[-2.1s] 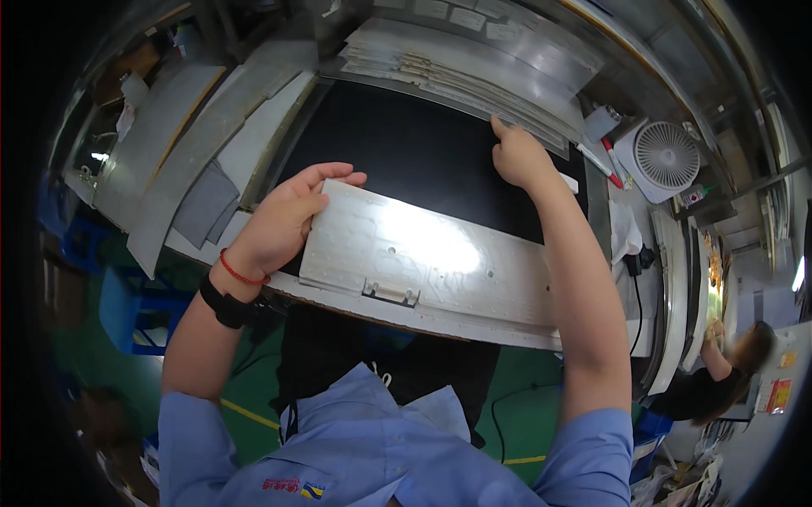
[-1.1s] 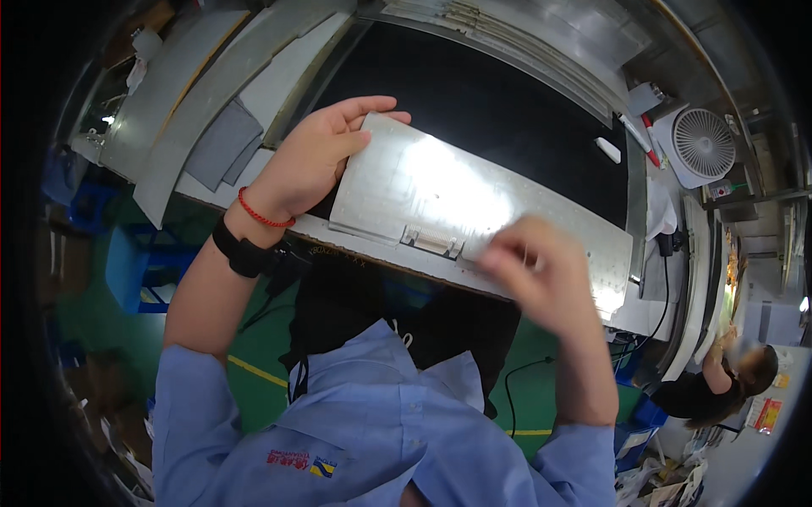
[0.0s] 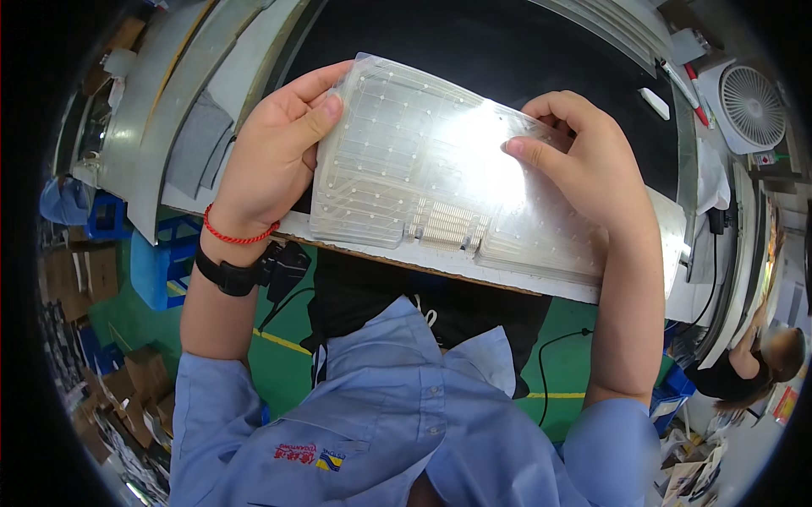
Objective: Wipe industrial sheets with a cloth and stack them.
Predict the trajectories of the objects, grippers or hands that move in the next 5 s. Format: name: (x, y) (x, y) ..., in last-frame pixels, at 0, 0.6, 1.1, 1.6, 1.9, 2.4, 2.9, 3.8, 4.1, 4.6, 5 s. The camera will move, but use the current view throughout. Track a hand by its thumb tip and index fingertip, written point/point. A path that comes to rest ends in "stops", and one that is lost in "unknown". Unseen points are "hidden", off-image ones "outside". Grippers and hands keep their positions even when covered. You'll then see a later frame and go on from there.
right hand: (515, 149)/(532, 128) (512, 152)/(530, 127) (515, 146)/(533, 122) (518, 145)/(532, 125) (519, 141)/(536, 125) (522, 138)/(537, 124) (523, 136)/(537, 123) (525, 137)/(542, 124) (526, 135)/(542, 124) (538, 137)/(555, 115) (531, 154)/(558, 143)

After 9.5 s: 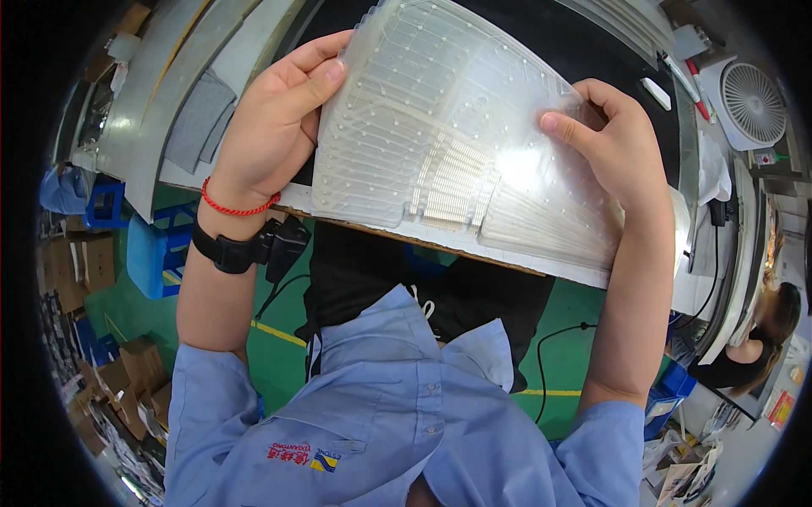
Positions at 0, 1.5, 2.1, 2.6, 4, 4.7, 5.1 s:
right hand: (540, 125)/(560, 115) (553, 117)/(571, 108) (547, 121)/(568, 111) (552, 117)/(569, 108) (567, 145)/(583, 132) stops

